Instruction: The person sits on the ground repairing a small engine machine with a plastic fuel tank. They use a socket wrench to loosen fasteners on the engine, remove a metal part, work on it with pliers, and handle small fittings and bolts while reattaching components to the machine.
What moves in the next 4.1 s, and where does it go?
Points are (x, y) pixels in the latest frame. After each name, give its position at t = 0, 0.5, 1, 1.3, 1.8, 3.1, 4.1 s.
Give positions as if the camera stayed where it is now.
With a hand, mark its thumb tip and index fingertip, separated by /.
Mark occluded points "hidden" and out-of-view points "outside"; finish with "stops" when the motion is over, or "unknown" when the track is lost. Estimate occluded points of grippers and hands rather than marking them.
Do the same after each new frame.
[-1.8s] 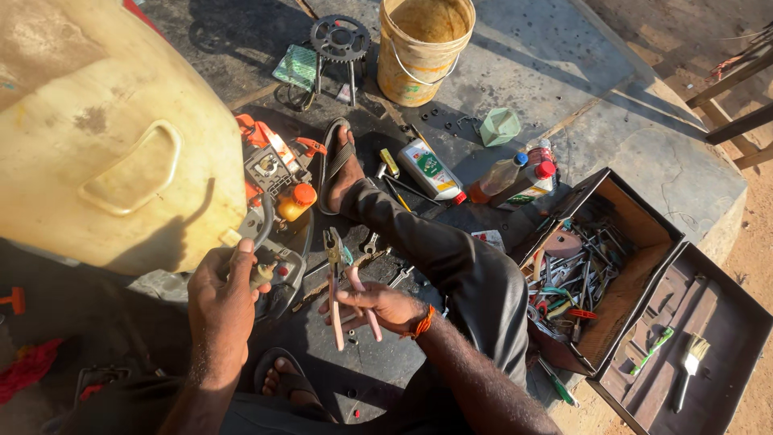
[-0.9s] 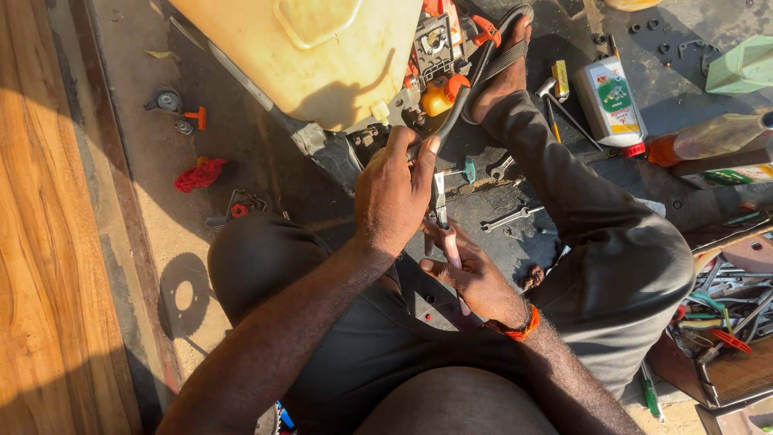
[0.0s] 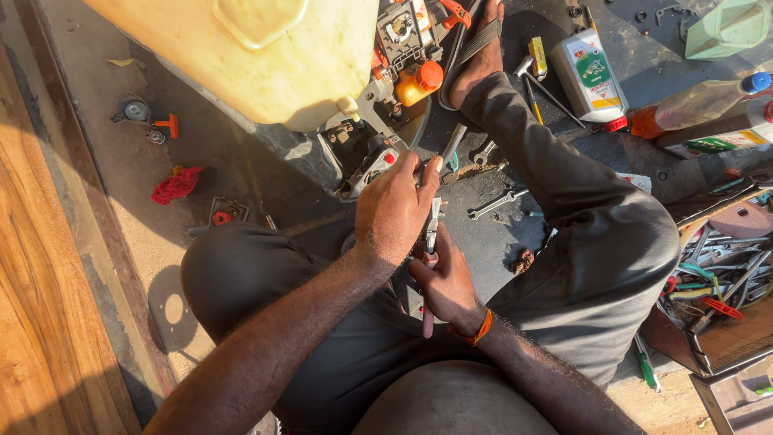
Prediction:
pink-handled pliers: (430, 260) (429, 247) (447, 234) (456, 231) (475, 213) (490, 299) (481, 328)
brass valve with curved grey pipe: (429, 173) (427, 165) (405, 163) (406, 162) (414, 138) (441, 222) (427, 229)
left hand: (436, 164)/(415, 178) (430, 159)/(412, 170) (381, 130)/(409, 158) (381, 128)/(408, 162) (408, 127)/(394, 146) (461, 213)/(425, 212) (465, 226)/(419, 226)
right hand: (414, 263)/(415, 228) (413, 260)/(421, 214) (440, 241)/(434, 209) (443, 225)/(436, 213) (462, 223)/(463, 226) (511, 324)/(492, 330) (525, 345)/(500, 359)

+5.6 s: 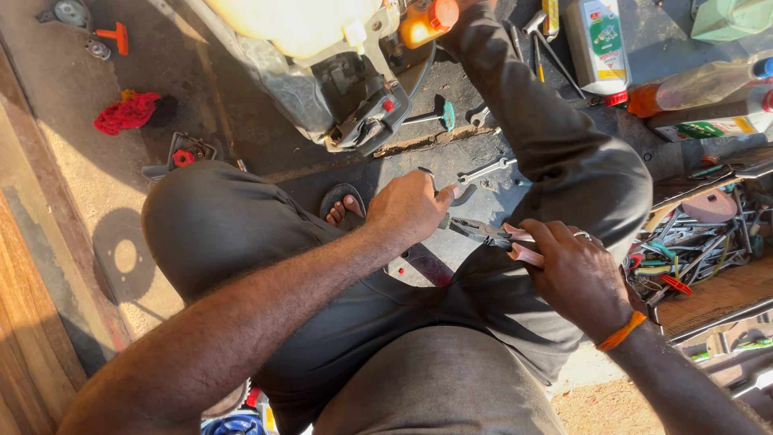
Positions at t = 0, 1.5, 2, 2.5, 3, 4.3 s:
pink-handled pliers: (508, 240) (519, 238) (514, 235) (510, 250) (499, 269) (454, 244)
brass valve with curved grey pipe: (441, 202) (456, 151) (446, 188) (448, 198) (455, 185) (454, 149)
left hand: (454, 193)/(428, 206) (471, 150)/(441, 162) (458, 176)/(428, 207) (464, 185)/(431, 200) (478, 175)/(445, 183) (460, 144)/(436, 163)
right hand: (530, 260)/(528, 226) (521, 263)/(512, 245) (514, 250)/(505, 197) (522, 272)/(514, 255) (517, 297)/(500, 302) (440, 249)/(452, 230)

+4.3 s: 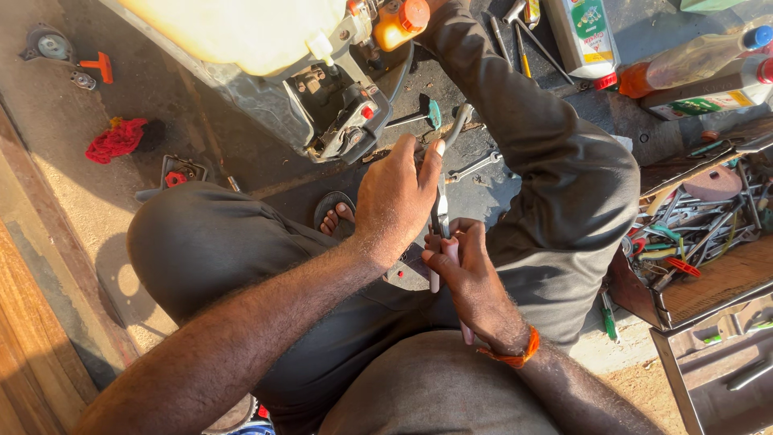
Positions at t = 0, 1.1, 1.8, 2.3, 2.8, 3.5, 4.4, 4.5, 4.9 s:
pink-handled pliers: (446, 245) (460, 209) (481, 182) (470, 196) stops
brass valve with curved grey pipe: (436, 151) (428, 144) (420, 131) (434, 143) (428, 143) stops
left hand: (440, 146)/(420, 167) (430, 125)/(428, 159) (440, 142)/(432, 153) (432, 130)/(418, 164) (424, 123)/(410, 154) stops
right hand: (431, 253)/(443, 232) (443, 213)/(455, 170) (464, 165)/(486, 145) (437, 163)/(427, 185) (425, 169)/(422, 188) (426, 170)/(417, 176) (424, 186)/(417, 165) (430, 184)/(426, 160) (426, 185)/(421, 161)

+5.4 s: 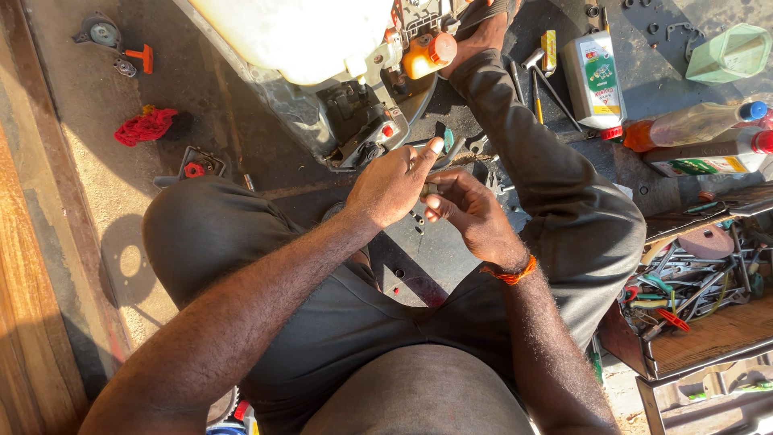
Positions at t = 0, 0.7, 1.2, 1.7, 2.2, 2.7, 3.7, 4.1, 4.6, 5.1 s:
pink-handled pliers: (474, 219) (474, 219) (474, 219) (474, 219) (479, 205) (480, 210) (428, 229) (426, 255) (420, 239) (497, 241)
brass valve with curved grey pipe: (437, 167) (434, 170) (415, 142) (450, 122) (405, 116) (406, 97) (367, 121) (393, 113) (394, 125) (378, 137)
small brass cap nut: (432, 188) (445, 192) (428, 194) (411, 208) (395, 223) stops
left hand: (438, 147)/(419, 172) (439, 137)/(432, 167) (402, 105)/(401, 155) (440, 83)/(444, 139) (415, 119)/(421, 119) (408, 111)/(398, 96) (343, 74)/(359, 94) (367, 77)/(390, 90) (381, 90)/(405, 100) (363, 97)/(385, 110)
right hand: (434, 202)/(427, 186) (461, 200)/(447, 179) (417, 203)/(428, 194) (390, 213)/(399, 194) (469, 221)/(510, 193) (462, 210)/(491, 201) (421, 250)/(411, 243) (430, 274)/(408, 264) (438, 272)/(415, 276) (416, 270)/(396, 275)

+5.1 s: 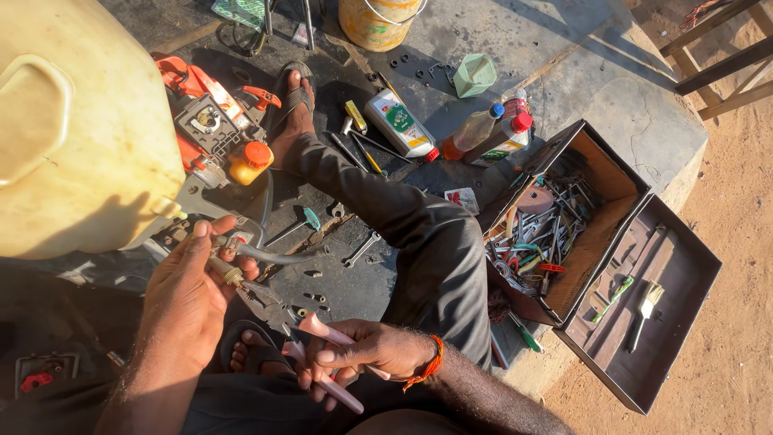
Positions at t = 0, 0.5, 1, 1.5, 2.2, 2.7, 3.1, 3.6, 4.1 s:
pink-handled pliers: (302, 338) (310, 332) (314, 336) (334, 310) (349, 328) (353, 316) (374, 325) (362, 334) (378, 324)
brass valve with curved grey pipe: (232, 254) (242, 247) (242, 256) (270, 250) (277, 262) (271, 271) (308, 278) (303, 281) (296, 268)
left hand: (199, 229)/(228, 228) (224, 233)/(238, 226) (230, 239)/(244, 239) (269, 228)/(276, 238) (276, 223)/(285, 236) (276, 231)/(267, 237) (340, 276)/(308, 270) (319, 254)/(287, 293) (297, 237)/(307, 254)
right hand: (323, 353)/(310, 368) (331, 336)/(332, 365) (322, 350)/(301, 349) (340, 336)/(340, 323) (381, 334)/(378, 350) (363, 341)/(363, 345) (408, 315)/(380, 339) (374, 362)/(373, 356) (413, 319)/(395, 341)

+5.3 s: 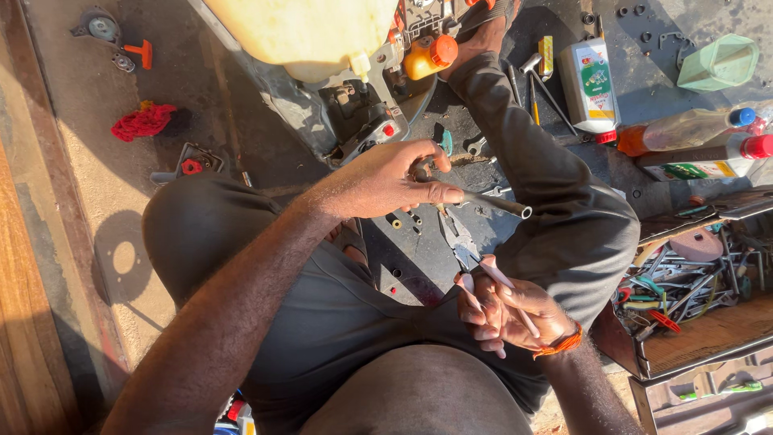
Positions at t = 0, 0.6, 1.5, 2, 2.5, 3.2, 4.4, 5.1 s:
brass valve with curved grey pipe: (432, 181) (410, 195) (433, 174) (428, 173) (420, 181) (418, 178) (417, 190) (423, 184)
left hand: (453, 201)/(441, 176) (435, 184)/(394, 201) (442, 162)/(441, 162) (438, 158)/(434, 151) (436, 175)/(429, 170) (422, 157)/(417, 173) (428, 174)/(425, 174) (423, 174)/(435, 159)
right hand: (509, 285)/(494, 307) (457, 295)/(458, 292) (499, 290)/(475, 307) (473, 290)/(471, 306) (477, 284)/(473, 298) (467, 282)/(467, 267) (459, 291)/(457, 290) (458, 283)/(460, 283)

